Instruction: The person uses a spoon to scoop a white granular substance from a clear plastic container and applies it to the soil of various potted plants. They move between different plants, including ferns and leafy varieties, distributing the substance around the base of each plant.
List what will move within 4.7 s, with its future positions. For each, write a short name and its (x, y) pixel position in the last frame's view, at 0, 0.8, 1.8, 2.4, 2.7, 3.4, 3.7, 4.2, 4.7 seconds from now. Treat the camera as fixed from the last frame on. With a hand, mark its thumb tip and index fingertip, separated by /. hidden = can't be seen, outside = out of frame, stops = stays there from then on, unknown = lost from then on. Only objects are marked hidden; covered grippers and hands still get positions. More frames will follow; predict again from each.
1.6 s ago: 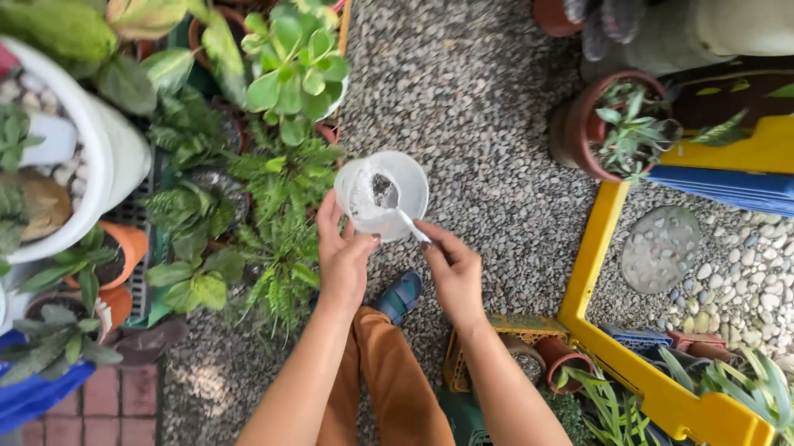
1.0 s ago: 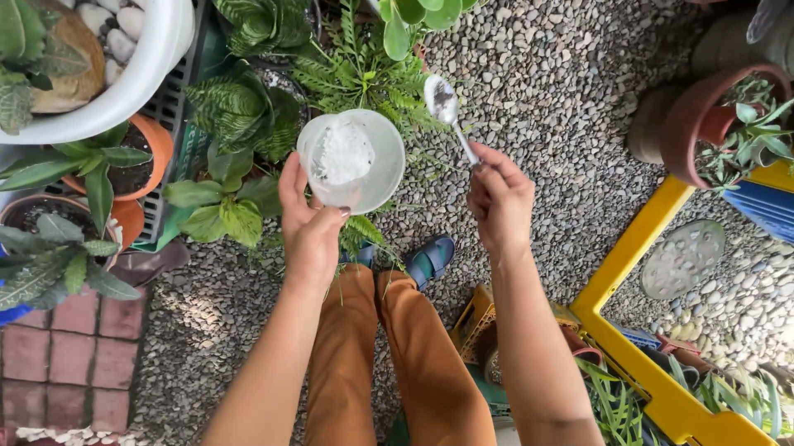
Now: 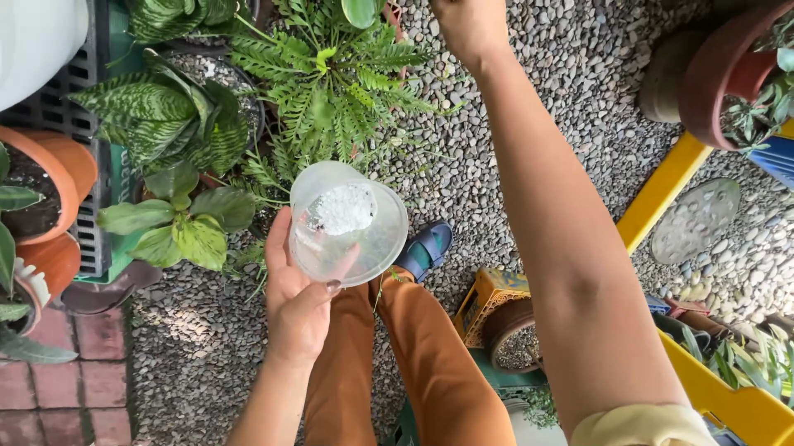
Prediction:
clear plastic container of white granules: (347, 223) (349, 221) (348, 224) (346, 225) (379, 243) (395, 271) (389, 282) (374, 263) (368, 266)
metal spoon: hidden hidden hidden hidden (455, 81) (446, 48) hidden hidden hidden
left hand: (327, 289)/(287, 209) (331, 288)/(290, 207) (329, 289)/(290, 209) (331, 288)/(292, 207) (354, 303)/(327, 220) (373, 333)/(348, 248) (369, 339)/(342, 259) (354, 333)/(324, 245) (349, 336)/(318, 248)

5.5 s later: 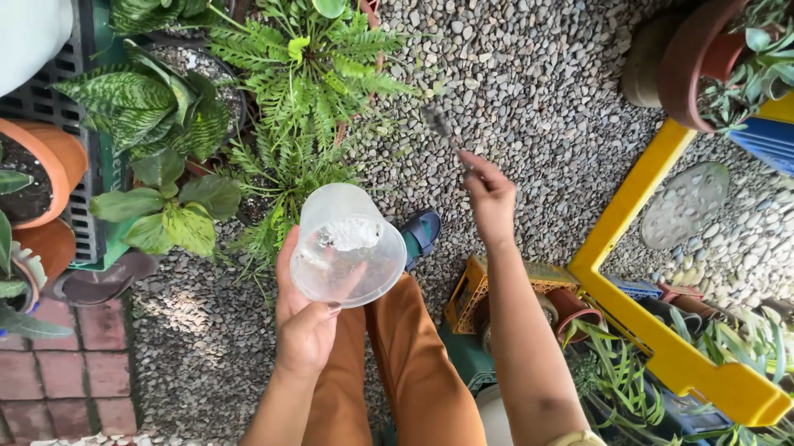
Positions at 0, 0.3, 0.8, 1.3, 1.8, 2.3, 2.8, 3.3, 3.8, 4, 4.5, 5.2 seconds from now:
clear plastic container of white granules: (346, 247) (343, 245) (331, 248) (308, 233) (272, 177) (273, 152) (241, 156) (246, 163) (249, 165) (247, 168) (249, 168) (241, 170)
metal spoon: (449, 138) (390, 136) hidden hidden hidden hidden hidden hidden hidden hidden hidden hidden
left hand: (329, 311)/(296, 230) (327, 310)/(293, 227) (312, 315)/(281, 229) (296, 303)/(260, 217) (267, 254)/(219, 169) (268, 221)/(221, 146) (246, 225)/(196, 154) (249, 234)/(208, 159) (250, 238)/(209, 165) (249, 239)/(211, 164) (252, 238)/(216, 164) (245, 242)/(207, 165)
right hand: (467, 177)/(462, 155) (412, 158)/(397, 138) (403, 128)/(387, 107) (401, 138)/(380, 124) (393, 137)/(373, 125) (388, 136)/(371, 123) (368, 148)/(347, 135) (383, 120)/(372, 98) (386, 147)/(367, 127) (396, 123)/(381, 101) (399, 150)/(380, 134) (389, 151)/(373, 132)

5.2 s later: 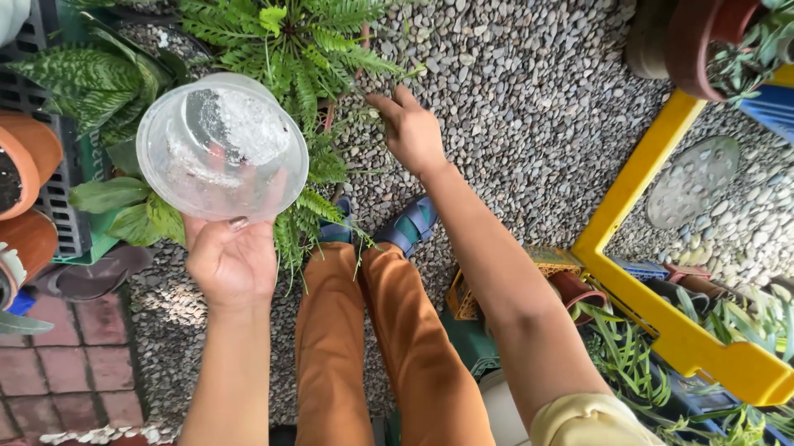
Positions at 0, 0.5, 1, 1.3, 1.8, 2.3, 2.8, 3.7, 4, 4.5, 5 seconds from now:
clear plastic container of white granules: (223, 149) (362, 208) (456, 275) (463, 335) (404, 364) (200, 330) (52, 385) (91, 347) (99, 346) stops
metal spoon: hidden (478, 165) (510, 312) (486, 343) (448, 390) (325, 352) (210, 157) (229, 81) (217, 75) (222, 75) hidden
left hand: (233, 225)/(187, 145) (342, 269)/(311, 189) (433, 325)/(405, 242) (446, 383)/(413, 304) (380, 423)/(344, 335) (156, 396)/(132, 293) outside (14, 425)/(55, 306) (24, 419)/(63, 304) stops
right hand: (385, 122)/(367, 102) (494, 203)/(486, 182) (539, 360)/(540, 333) (489, 387)/(496, 358) (461, 434)/(462, 407) (346, 402)/(340, 373) (225, 206)/(225, 180) (245, 113)/(250, 93) (236, 96)/(231, 77) (246, 104)/(235, 81) (241, 107)/(230, 82)

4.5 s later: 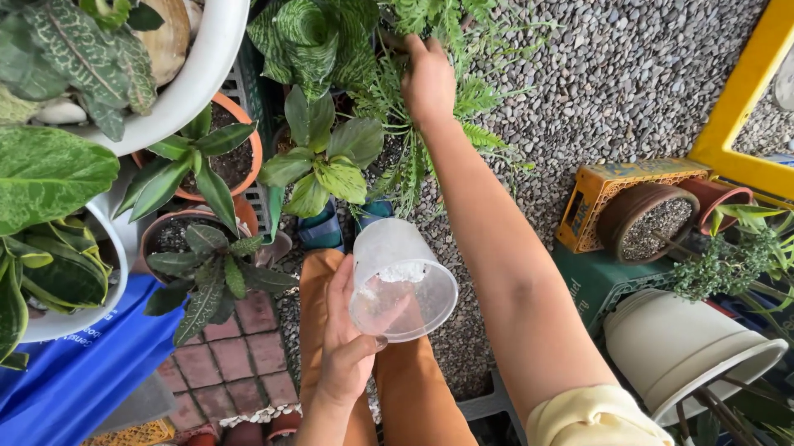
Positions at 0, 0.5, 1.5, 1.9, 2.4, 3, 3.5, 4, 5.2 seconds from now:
clear plastic container of white granules: (401, 281) (404, 283) (404, 279) (401, 275) (403, 273) (404, 271) (407, 273) (401, 271) (418, 236)
metal spoon: (395, 45) hidden hidden hidden hidden hidden hidden hidden (453, 133)
left hand: (379, 343)/(353, 258) (380, 342)/(355, 256) (380, 342)/(355, 253) (375, 337)/(352, 250) (378, 337)/(353, 249) (379, 336)/(353, 245) (377, 336)/(357, 244) (373, 334)/(351, 243) (397, 295)/(362, 212)
right hand: (416, 68)/(407, 46) (417, 69)/(408, 46) (419, 84)/(408, 60) (423, 90)/(415, 65) (416, 70)/(415, 50) (409, 78)/(402, 56) (416, 99)/(408, 76) (422, 78)/(423, 69) (486, 164)/(472, 146)

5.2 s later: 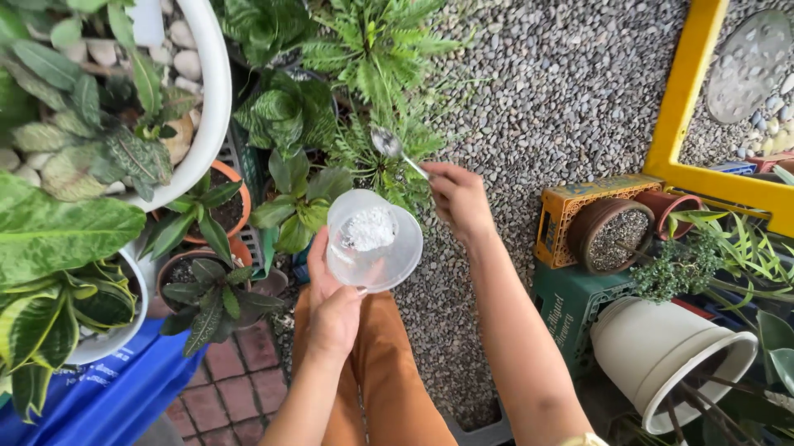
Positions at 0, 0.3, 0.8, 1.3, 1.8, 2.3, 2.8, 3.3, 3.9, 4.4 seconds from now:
clear plastic container of white granules: (373, 242) (406, 201) (482, 208) (459, 202) (427, 183) (421, 181) (374, 233) (349, 280) (346, 274) (346, 273)
metal spoon: (403, 157) (506, 196) (507, 203) (490, 212) (472, 199) (454, 191) (424, 172) (354, 106) (342, 94) (341, 103)
left hand: (356, 290)/(327, 227) (390, 243)/(360, 186) (471, 245)/(439, 187) (452, 239)/(416, 183) (418, 223)/(382, 170) (413, 220)/(377, 170) (360, 272)/(333, 219) (332, 323)/(312, 268) (328, 320)/(310, 262) (328, 317)/(311, 258)
right hand: (434, 180)/(422, 166) (528, 234)/(519, 213) (521, 244)/(521, 219) (510, 243)/(507, 223) (492, 232)/(487, 214) (478, 223)/(474, 205) (455, 204)/(445, 186) (374, 134)/(369, 119) (361, 115)/(352, 92) (363, 125)/(351, 101)

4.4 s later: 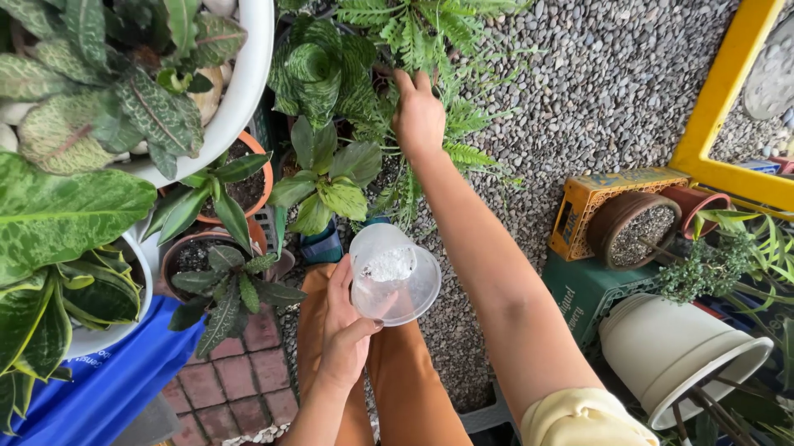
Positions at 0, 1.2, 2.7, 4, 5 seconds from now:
clear plastic container of white granules: (392, 275) (395, 272) (294, 381) hidden hidden
metal spoon: (386, 72) (383, 68) (368, 254) hidden hidden
left hand: (373, 326)/(350, 254) (372, 323)/(352, 252) outside/(237, 364) unknown
right hand: (408, 101)/(398, 70) (405, 101)/(395, 68) (406, 309)/(397, 277) unknown

